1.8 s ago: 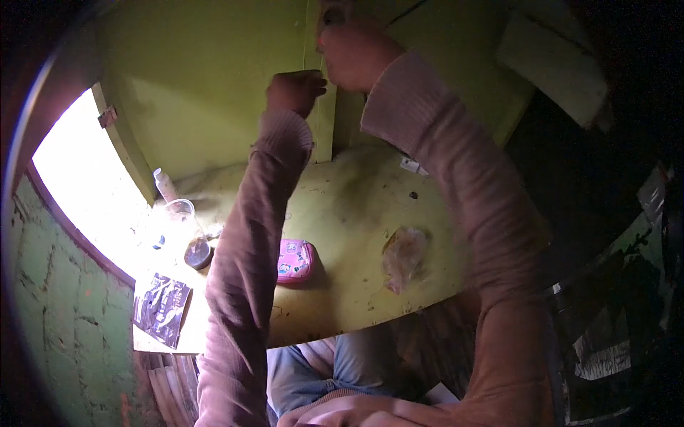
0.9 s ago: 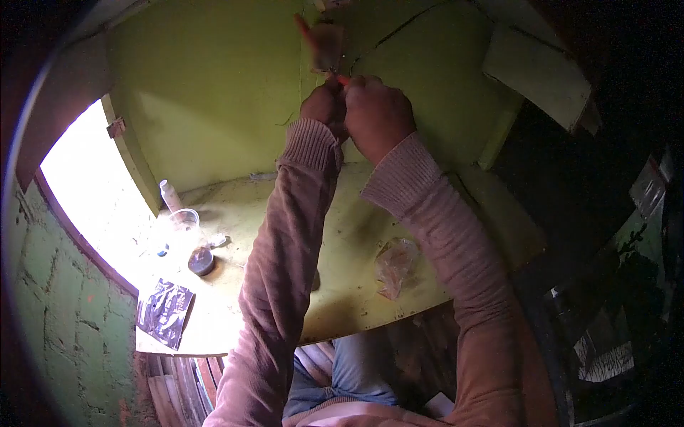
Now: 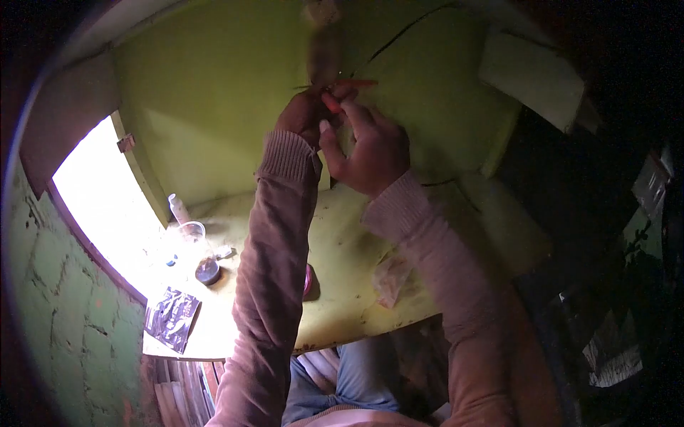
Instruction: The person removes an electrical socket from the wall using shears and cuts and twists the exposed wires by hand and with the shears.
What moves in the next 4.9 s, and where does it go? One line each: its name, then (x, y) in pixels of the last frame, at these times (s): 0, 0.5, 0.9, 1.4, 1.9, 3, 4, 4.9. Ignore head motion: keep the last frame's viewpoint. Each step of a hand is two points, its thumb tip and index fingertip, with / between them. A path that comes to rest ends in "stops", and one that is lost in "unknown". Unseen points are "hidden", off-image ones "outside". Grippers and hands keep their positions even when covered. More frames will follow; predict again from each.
red-handled shears: (330, 93) (330, 82) (329, 89) (332, 87) (312, 93) (311, 83) (329, 84) (331, 92)
left hand: (319, 81)/(340, 83) (322, 84)/(349, 84) (328, 84)/(341, 85) (314, 90)/(331, 94) (326, 92)/(341, 93) (321, 94)/(332, 95) (319, 84)/(331, 88) (323, 97)/(336, 93)
right hand: (328, 118)/(333, 109) (341, 95)/(350, 115) (341, 111)/(344, 92) (329, 119)/(331, 111) (334, 116)/(347, 114) (334, 116)/(332, 93) (334, 102)/(331, 95) (340, 105)/(343, 94)

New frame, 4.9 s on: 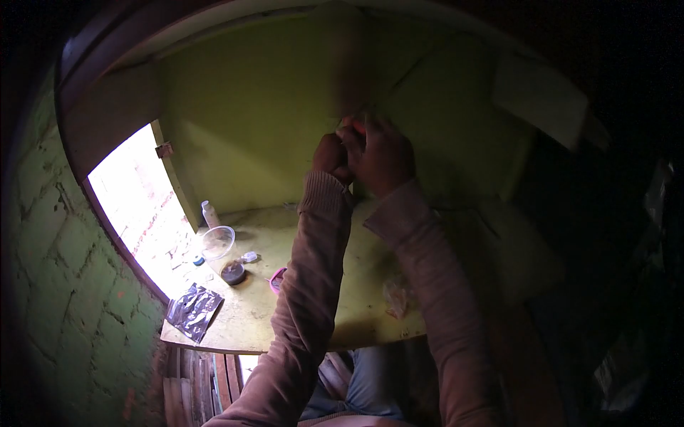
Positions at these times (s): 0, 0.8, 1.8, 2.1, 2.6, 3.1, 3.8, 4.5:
left hand: (344, 123)/(356, 120) (348, 129)/(360, 125) (350, 122)/(359, 119) (343, 127)/(351, 123) (335, 123)/(348, 122) (334, 124)/(350, 124) (334, 127)/(347, 120) (348, 138)/(361, 138)
right hand: (357, 131)/(359, 122) (351, 133)/(358, 127) (358, 139)/(354, 125) (349, 138)/(360, 141) (342, 144)/(347, 128) (344, 133)/(351, 138) (336, 142)/(347, 142) (352, 137)/(360, 139)

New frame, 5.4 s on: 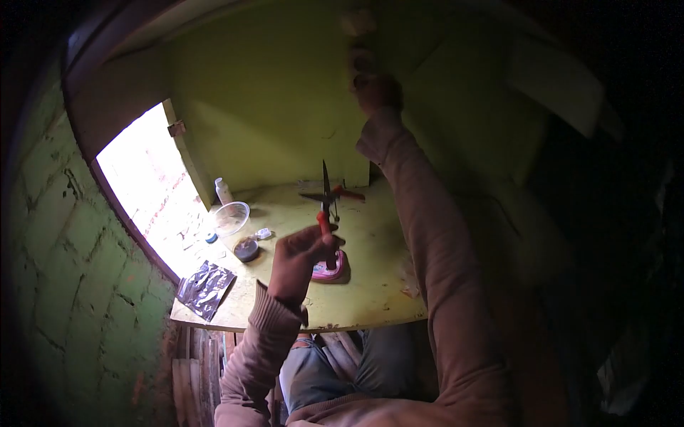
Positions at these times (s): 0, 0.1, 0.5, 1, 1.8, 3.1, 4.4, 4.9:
red-handled shears: (327, 203) (318, 220) (305, 248) stops
beige double socket cover: (363, 66) (362, 65) hidden hidden hidden (361, 71) (351, 66) (348, 67)
left hand: (330, 235)/(335, 233) (322, 255)/(328, 251) (308, 280)/(316, 275) (309, 279)/(312, 269) stops
right hand: (358, 88)/(355, 79) (356, 91)/(354, 83) (355, 91)/(355, 84) (357, 80)/(361, 75) (352, 77)/(354, 74) (375, 70)/(379, 66) (347, 75)/(358, 59) (341, 72)/(356, 68)

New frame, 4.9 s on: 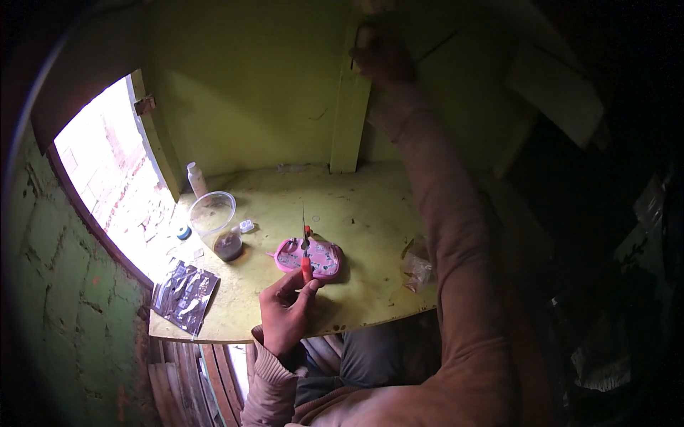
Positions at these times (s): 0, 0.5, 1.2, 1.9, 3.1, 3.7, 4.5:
red-handled shears: (306, 249) (306, 249) (305, 227) (435, 91) (407, 48) (408, 45) (396, 56)
left hand: (315, 283)/(314, 274) (313, 283)/(312, 272) (313, 268)/(318, 258) (373, 61)/(338, 46) (381, 66)/(353, 38) (381, 68)/(352, 39) (392, 70)/(390, 62)
right hand: (353, 50)/(365, 47) (363, 47)/(370, 41) (340, 194)/(348, 157) (425, 97)/(426, 83) (393, 52)/(395, 56) (395, 50)/(397, 52) (386, 60)/(357, 30)

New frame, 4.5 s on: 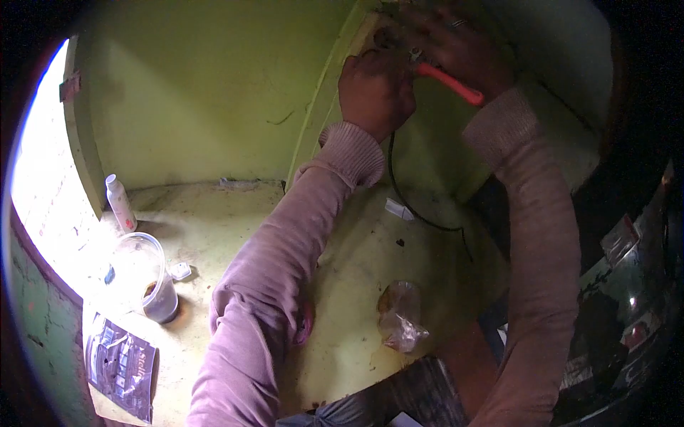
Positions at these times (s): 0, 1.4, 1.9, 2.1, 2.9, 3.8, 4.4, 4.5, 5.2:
red-handled shears: (417, 60) (420, 47) (420, 50) (414, 54) (403, 58) (416, 62) (429, 123) (431, 157) (422, 246)
beige double socket cover: (382, 41) (375, 44) (375, 45) (375, 45) (376, 44) (375, 47) (378, 47) (379, 46) (412, 40)
left hand: (406, 76)/(407, 66) (371, 57)/(356, 47) (378, 66)/(357, 34) (375, 66)/(357, 35) (377, 79)/(361, 37) (374, 81)/(356, 38) (385, 81)/(361, 38) (385, 81)/(361, 39) (411, 77)/(388, 32)
right hand: (408, 62)/(386, 12) (459, 64)/(448, 45) (458, 76)/(444, 51) (444, 78)/(444, 67) (437, 88)/(439, 76) (434, 80)/(439, 78) (464, 149)/(473, 149) (460, 179)/(467, 180) (435, 260)/(436, 256)

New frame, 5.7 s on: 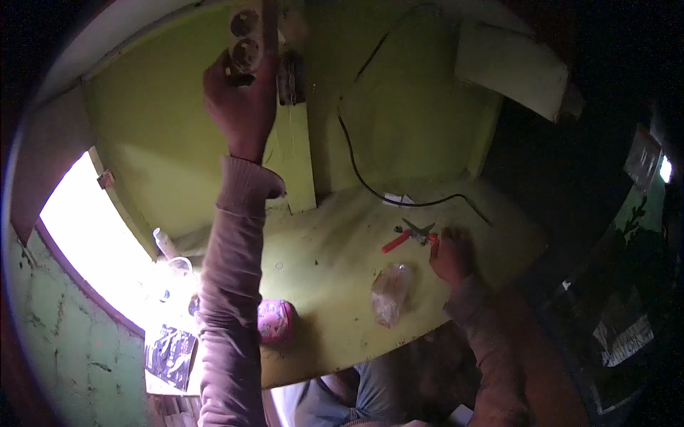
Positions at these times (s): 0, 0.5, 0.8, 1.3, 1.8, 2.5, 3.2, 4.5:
red-handled shears: (417, 235) (418, 235) (417, 235) (415, 234) (415, 235) (413, 233) (415, 155) (320, 62)
beige double socket cover: (249, 41) (266, 168) (278, 244) (274, 265) (271, 258) (258, 254) (261, 256) (252, 253)
left hand: (274, 58)/(233, 56) (267, 196)/(244, 171) (265, 258)/(260, 239) (250, 255)/(262, 269) (245, 243)/(257, 265) (261, 263)/(244, 237) (270, 271)/(261, 252) (273, 286)/(268, 273)
right hand: (438, 243)/(444, 238) (433, 248)/(442, 243) (434, 252)/(440, 244) (432, 254)/(441, 249) (431, 254)/(441, 250) (437, 247)/(434, 227) (416, 187)/(407, 188) (319, 75)/(330, 63)

